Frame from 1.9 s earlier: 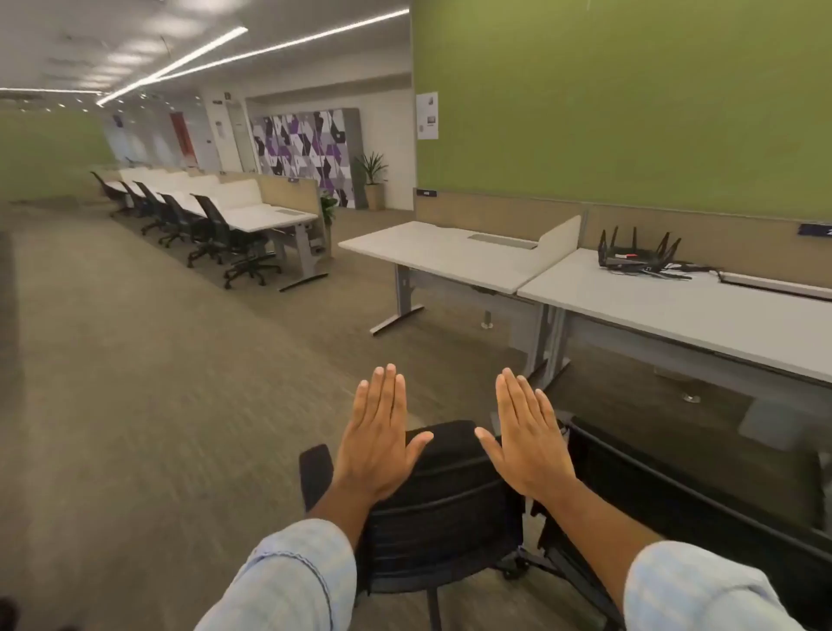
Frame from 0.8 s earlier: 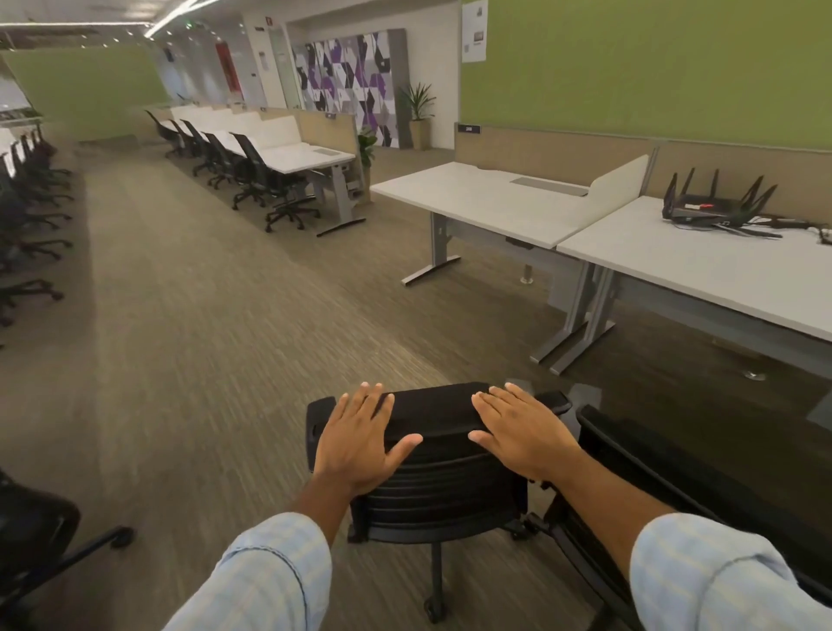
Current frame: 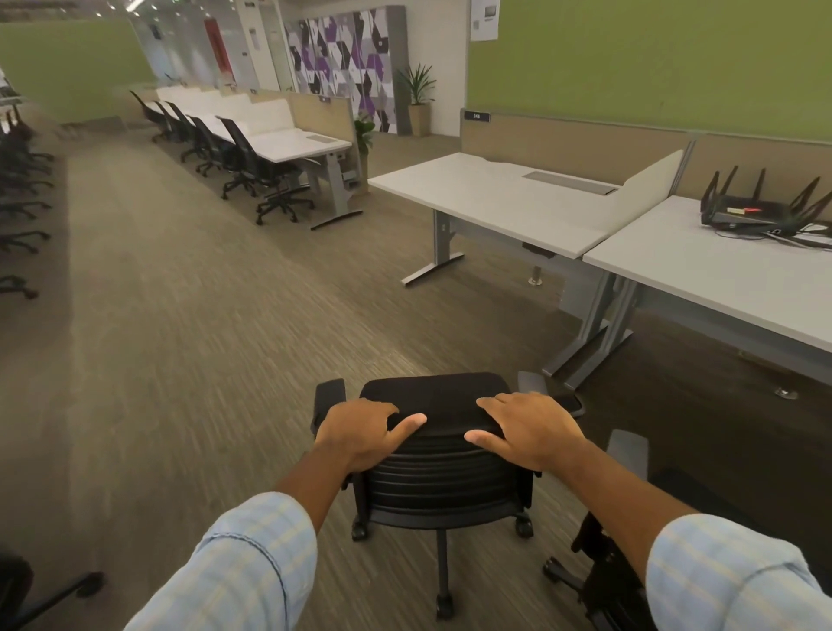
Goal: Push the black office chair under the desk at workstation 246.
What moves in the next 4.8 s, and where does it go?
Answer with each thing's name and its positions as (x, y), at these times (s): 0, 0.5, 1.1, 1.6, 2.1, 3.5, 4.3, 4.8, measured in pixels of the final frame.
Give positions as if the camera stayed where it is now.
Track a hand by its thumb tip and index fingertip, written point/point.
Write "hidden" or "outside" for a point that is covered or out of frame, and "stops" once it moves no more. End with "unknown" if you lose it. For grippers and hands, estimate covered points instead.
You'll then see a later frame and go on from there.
black office chair: (442, 458) (407, 368) (407, 294) (416, 255) (419, 226) (419, 201) (411, 200) (408, 198)
left hand: (422, 414)/(394, 417) (404, 331)/(376, 350) (401, 261)/(380, 280) (395, 223)/(388, 239) (395, 200)/(394, 214) (405, 175)/(399, 187) (422, 183)/(424, 190) (439, 205)/(448, 192)
right hand: (465, 430)/(478, 394) (438, 325)/(453, 330) (432, 258)/(445, 280) (421, 228)/(436, 245) (429, 202)/(446, 230) (431, 185)/(436, 203) (429, 186)/(447, 193) (451, 213)/(475, 204)

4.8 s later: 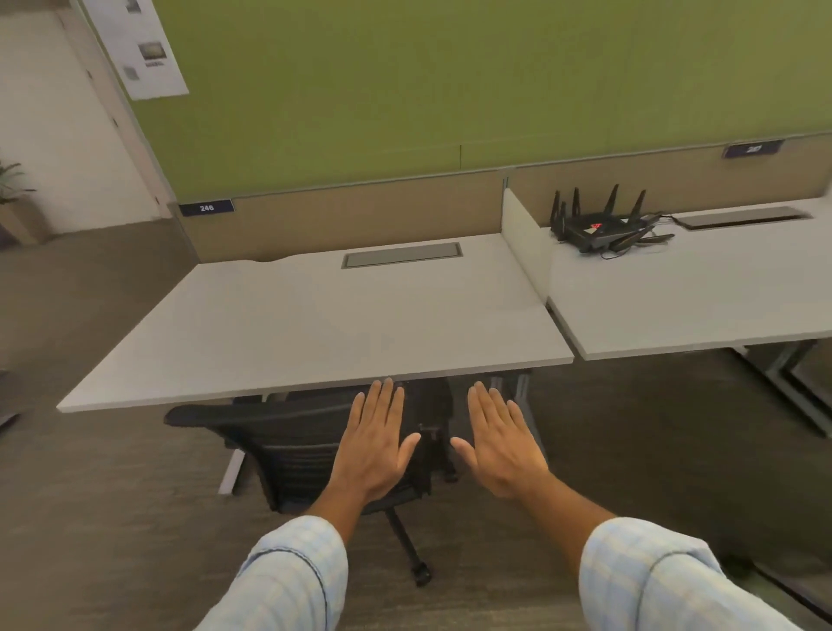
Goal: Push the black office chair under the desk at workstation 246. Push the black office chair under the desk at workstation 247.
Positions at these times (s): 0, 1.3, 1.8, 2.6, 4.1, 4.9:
left hand: (421, 435)/(402, 391) outside unknown
right hand: (460, 437)/(480, 390) outside unknown

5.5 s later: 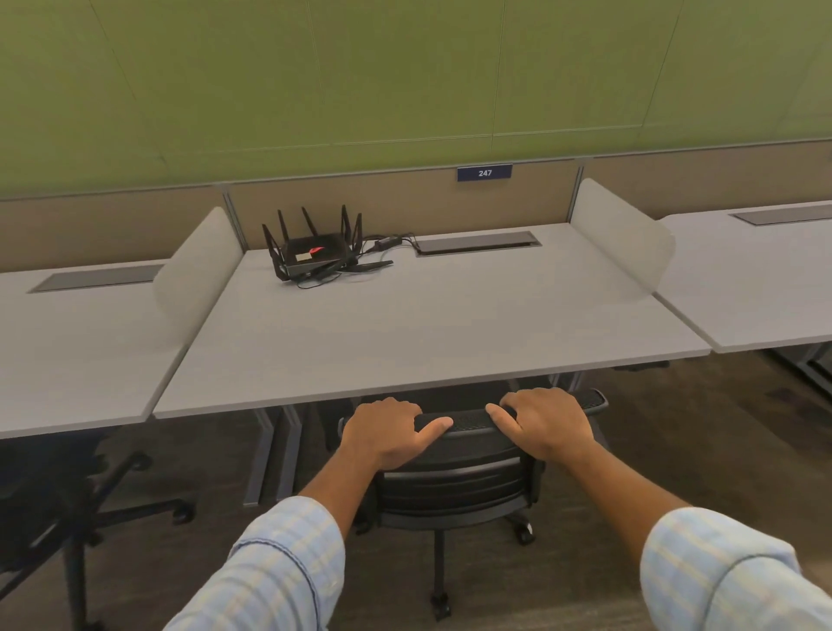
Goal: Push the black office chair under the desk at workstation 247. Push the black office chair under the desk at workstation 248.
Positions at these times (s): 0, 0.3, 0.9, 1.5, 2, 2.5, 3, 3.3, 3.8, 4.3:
black office chair: (455, 468) (451, 449) (449, 439) (447, 442) (445, 410) stops
left hand: (448, 420)/(413, 431) (442, 394)/(408, 411) (436, 386)/(405, 402) (434, 425)/(402, 382) (483, 574)/(448, 491) outside/(623, 615) outside unknown
right hand: (487, 403)/(513, 419) (478, 380)/(511, 401) (475, 373)/(502, 389) (492, 415)/(508, 375) (563, 581)/(597, 522) outside unknown

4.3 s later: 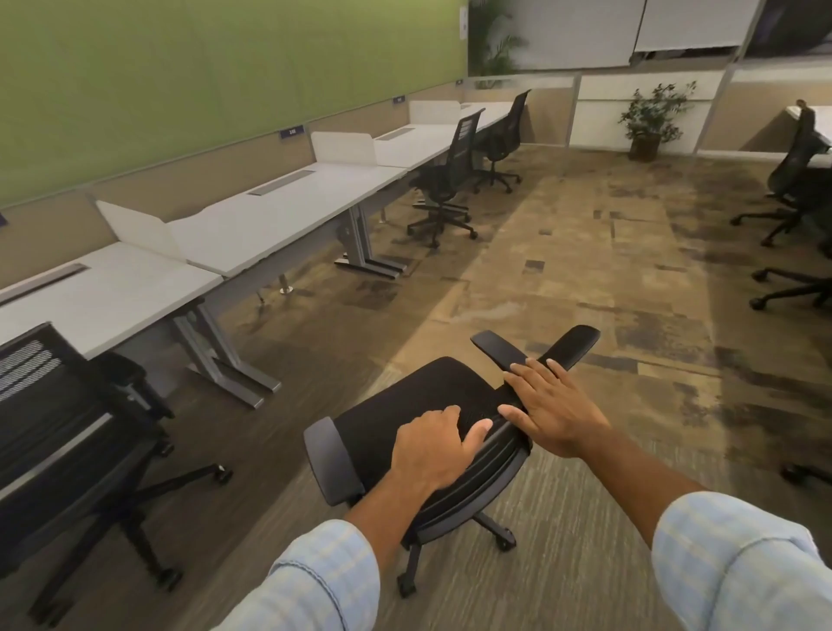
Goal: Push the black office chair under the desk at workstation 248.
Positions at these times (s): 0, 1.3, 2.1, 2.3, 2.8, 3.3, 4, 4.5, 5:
black office chair: (442, 442) (397, 342) (380, 296) (377, 289) (366, 272) (357, 257) (351, 246) stops
left hand: (484, 419)/(453, 408) (386, 277)/(376, 281) (354, 232)/(350, 249) (349, 224)/(345, 240) (342, 207)/(341, 222) (334, 194)/(334, 208) (334, 183)/(333, 198) (332, 180)/(332, 195) (331, 178)/(331, 190)
right hand: (501, 401)/(505, 371) (399, 275)/(410, 273) (392, 215)/(406, 228) (388, 213)/(400, 222) (376, 197)/(388, 206) (364, 183)/(375, 193) (357, 171)/(367, 178) (353, 170)/(362, 175) (352, 169)/(357, 178)

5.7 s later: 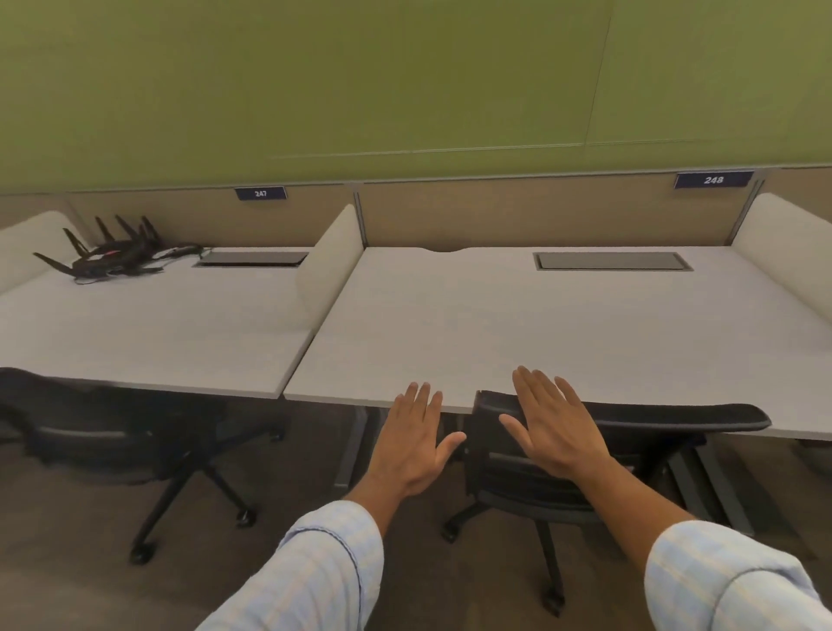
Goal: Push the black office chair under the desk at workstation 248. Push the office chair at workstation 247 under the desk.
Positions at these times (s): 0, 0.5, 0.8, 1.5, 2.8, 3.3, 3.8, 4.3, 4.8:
black office chair: (117, 429) (117, 429) (117, 429) (117, 429) (117, 429) (110, 428) (113, 420) (113, 421) (280, 426)
left hand: (460, 433)/(438, 389) (259, 490)/(243, 449) (85, 557)/(84, 510) outside outside outside outside outside outside
right hand: (503, 415)/(517, 372) (300, 468)/(322, 413) (152, 524)/(181, 461) outside outside outside outside outside outside

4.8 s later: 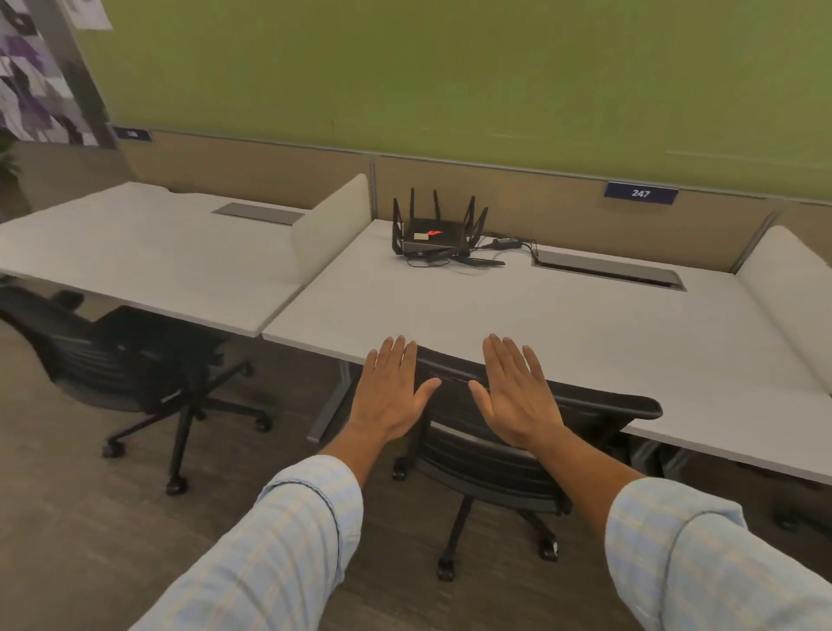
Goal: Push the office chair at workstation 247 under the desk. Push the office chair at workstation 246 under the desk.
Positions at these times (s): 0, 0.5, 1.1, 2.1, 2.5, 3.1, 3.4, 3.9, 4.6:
black office chair: (123, 358) (123, 358) (123, 358) (123, 358) (123, 358) (118, 369) (126, 372) (129, 368) (147, 357)
left hand: (437, 378)/(409, 341) (272, 377)/(240, 349) (133, 347)/(100, 332) outside outside outside outside outside outside
right hand: (471, 380)/(488, 340) (301, 368)/(316, 328) (155, 346)/(168, 313) outside outside outside outside/(3, 287) outside outside/(21, 273)

